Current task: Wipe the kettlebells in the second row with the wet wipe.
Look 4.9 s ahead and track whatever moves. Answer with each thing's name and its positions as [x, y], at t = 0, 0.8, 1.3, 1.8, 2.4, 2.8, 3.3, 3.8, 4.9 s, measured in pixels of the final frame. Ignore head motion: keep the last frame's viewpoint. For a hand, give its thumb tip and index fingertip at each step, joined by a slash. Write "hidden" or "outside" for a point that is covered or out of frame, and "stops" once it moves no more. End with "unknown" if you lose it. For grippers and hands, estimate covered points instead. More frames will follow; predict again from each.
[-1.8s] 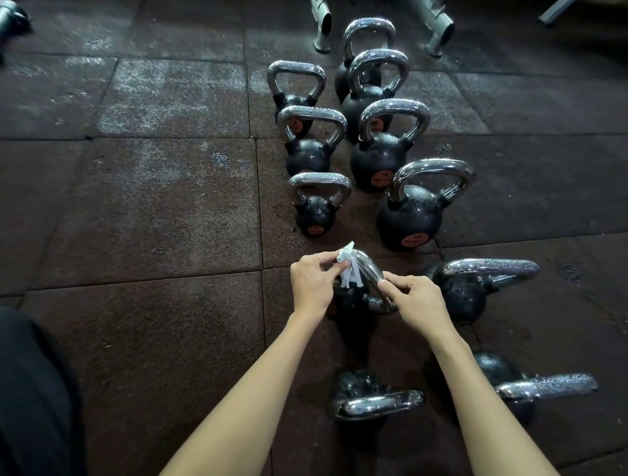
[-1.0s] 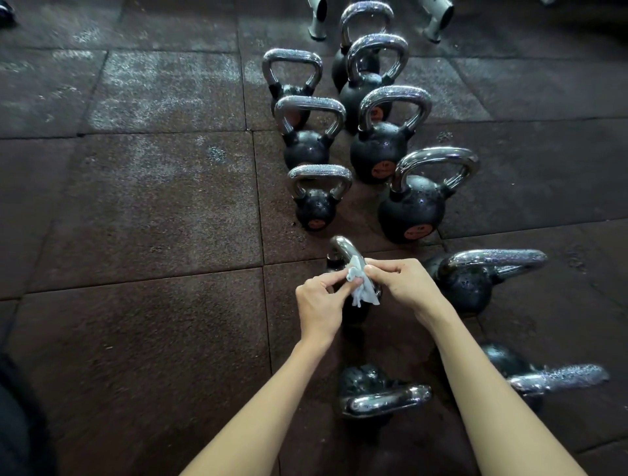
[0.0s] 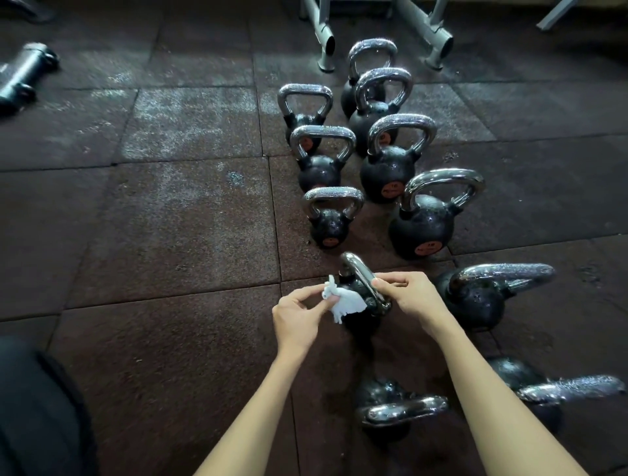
white wet wipe: [343, 299] [430, 290] [410, 290] [339, 272] [330, 279] [327, 279] [320, 281] [318, 282] [350, 319]
small black kettlebell with chrome handle: [360, 292] [368, 294] [361, 301] [343, 307] [341, 311] [338, 309] [335, 308] [335, 306] [333, 301]
left hand: [336, 295]/[328, 286] [377, 272]/[359, 281] [360, 285]/[358, 295] [336, 309]/[339, 309] [336, 316]/[337, 312] [328, 310]/[333, 309] [325, 307]/[331, 306] [322, 305]/[327, 304] [320, 302]/[316, 299]
right hand: [369, 282]/[370, 277] [433, 292]/[432, 285] [422, 293]/[412, 280] [348, 277]/[333, 272] [328, 284]/[332, 273] [328, 287]/[330, 272] [324, 284]/[321, 274] [321, 284]/[316, 274] [351, 322]/[343, 311]

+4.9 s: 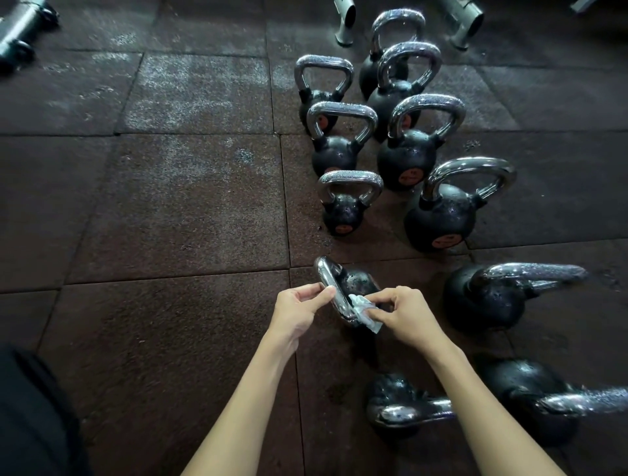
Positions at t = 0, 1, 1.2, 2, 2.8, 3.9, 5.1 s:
white wet wipe: [365, 312] [338, 274] [334, 274] [334, 275] [348, 291] [374, 290] [420, 263]
small black kettlebell with chrome handle: [348, 292] [340, 296] [338, 295] [343, 295] [347, 296] [363, 293] [369, 288]
left hand: [334, 293]/[330, 289] [334, 299]/[314, 277] [329, 296]/[310, 277] [332, 290]/[327, 270] [337, 287]/[316, 269] [366, 286]/[335, 249] [381, 283]/[352, 276]
right hand: [366, 315]/[358, 303] [333, 273]/[340, 270] [330, 273]/[335, 270] [334, 280]/[332, 273] [350, 296]/[342, 290] [380, 298]/[372, 292] [422, 268]/[424, 262]

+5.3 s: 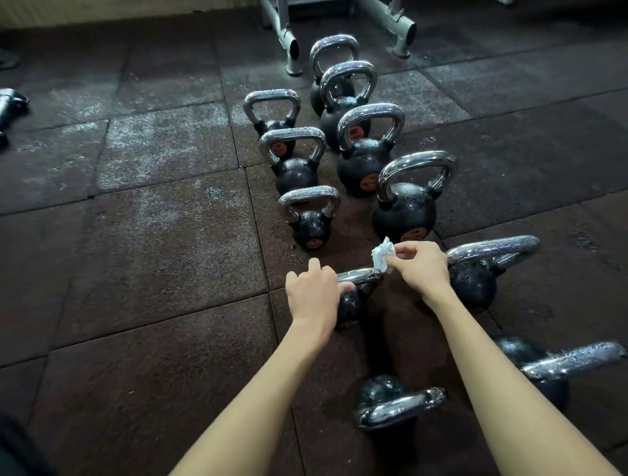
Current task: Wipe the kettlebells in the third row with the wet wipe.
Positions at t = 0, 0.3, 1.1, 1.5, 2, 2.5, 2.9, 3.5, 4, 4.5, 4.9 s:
white wet wipe: [383, 254] [363, 240] [310, 171] [303, 185] [299, 191] [314, 186] [314, 186] [305, 193] [311, 205] [341, 186] [311, 177]
small black kettlebell with chrome handle: [310, 219] [310, 219] [310, 219] [307, 218] [307, 218] [308, 214] [308, 217] [293, 217] [288, 218] [303, 209] [287, 193]
left hand: [350, 285]/[320, 284] [332, 295]/[322, 266] [264, 206]/[265, 201] [289, 199]/[288, 190] [292, 196]/[290, 191] [296, 199]/[294, 194] [304, 199]/[297, 200] [271, 202]/[272, 208] [264, 207]/[268, 210] [307, 193]/[301, 196] [303, 183]/[313, 159]
right hand: [386, 256]/[388, 251] [366, 244]/[366, 238] [313, 176]/[312, 170] [309, 189]/[304, 181] [304, 196]/[302, 186] [315, 189]/[316, 181] [316, 189]/[315, 182] [311, 195]/[307, 187] [317, 207]/[311, 197] [345, 187]/[342, 182] [315, 177]/[322, 180]

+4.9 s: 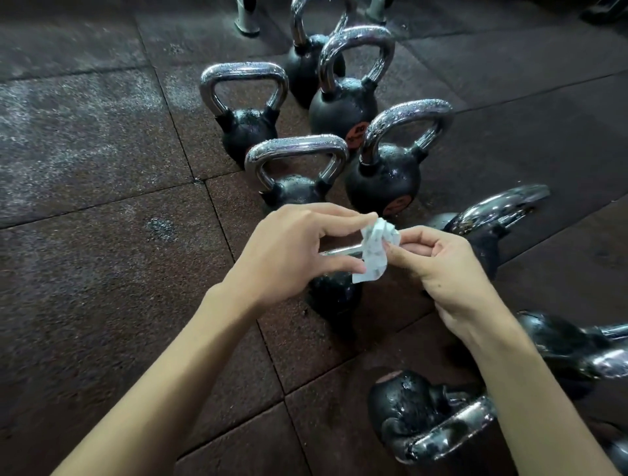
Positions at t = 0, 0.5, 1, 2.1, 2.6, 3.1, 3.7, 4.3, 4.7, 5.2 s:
white wet wipe: [375, 248] [306, 248] [325, 263] [330, 254] [322, 275] [315, 259] [308, 258] [305, 247] [305, 248] [309, 245]
small black kettlebell with chrome handle: [337, 283] [333, 278] [345, 282] [339, 279] [348, 282] [341, 269] stops
left hand: [371, 266]/[379, 218] [307, 255]/[313, 230] [328, 269]/[335, 249] [336, 261]/[343, 233] [329, 279]/[328, 257] [321, 259]/[308, 248] [304, 260]/[302, 255] [304, 252]/[296, 240] [304, 246]/[297, 239] [309, 242]/[300, 238]
right hand: [383, 248]/[385, 244] [358, 259]/[355, 232] [375, 267]/[371, 253] [358, 263]/[354, 242] [380, 265]/[380, 243] [355, 247]/[362, 232] [345, 244]/[353, 230] [366, 248]/[359, 234] [363, 250]/[360, 234] [361, 252]/[361, 236]

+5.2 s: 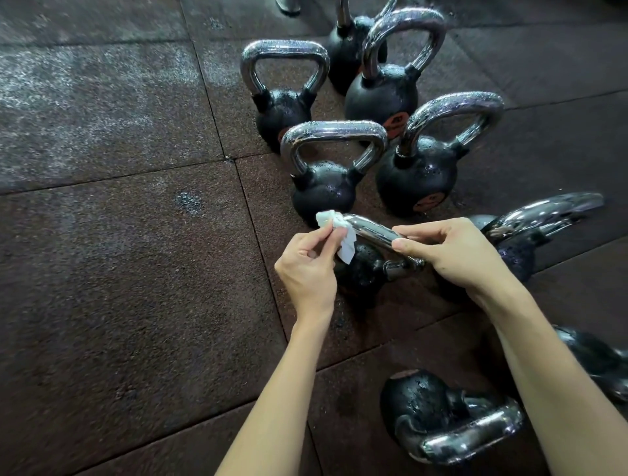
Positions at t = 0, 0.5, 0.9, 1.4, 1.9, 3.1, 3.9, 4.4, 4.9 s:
white wet wipe: [339, 233] [349, 234] [363, 249] [397, 262] [397, 267] [449, 273] [412, 249] [331, 231] [317, 244]
small black kettlebell with chrome handle: [365, 257] [369, 259] [362, 257] [366, 256] [365, 256] [372, 254] [344, 276] [333, 279] [332, 281]
left hand: [339, 230]/[330, 224] [354, 233]/[342, 225] [370, 249]/[354, 237] [403, 271]/[392, 257] [398, 279]/[394, 267] [413, 275]/[405, 256] [332, 266]/[305, 263] [316, 272]/[292, 257] [312, 270]/[293, 250]
right hand: [391, 244]/[392, 229] [414, 251]/[400, 237] [399, 250]/[389, 239] [424, 257]/[418, 249] [421, 257]/[418, 249] [452, 265]/[443, 249] [409, 242]/[409, 232] [318, 228]/[326, 220] [313, 245]/[308, 236]

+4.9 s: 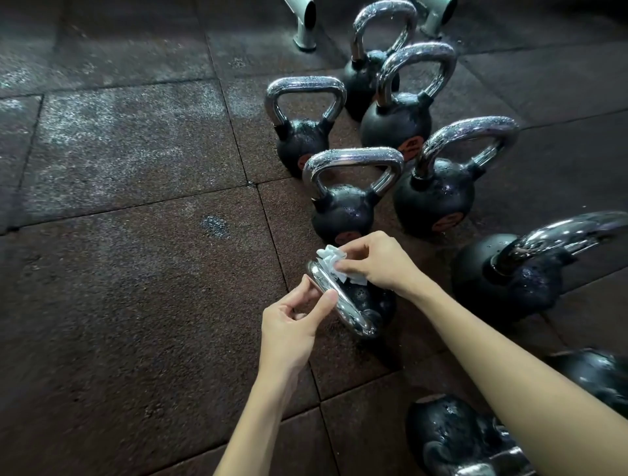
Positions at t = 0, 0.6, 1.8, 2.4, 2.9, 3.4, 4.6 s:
white wet wipe: [339, 265] [334, 272] [388, 322] [343, 270] [337, 263] [341, 272] [369, 301]
left hand: [335, 290]/[316, 271] [332, 297]/[313, 274] [335, 286]/[313, 266] [333, 291]/[313, 267] [328, 283]/[312, 264] [332, 286]/[319, 265] [345, 284]/[318, 256]
right hand: [335, 266]/[330, 256] [338, 276]/[328, 265] [391, 330]/[380, 313] [343, 278]/[344, 265] [340, 270]/[335, 262] [340, 279]/[332, 269] [377, 312]/[364, 306]

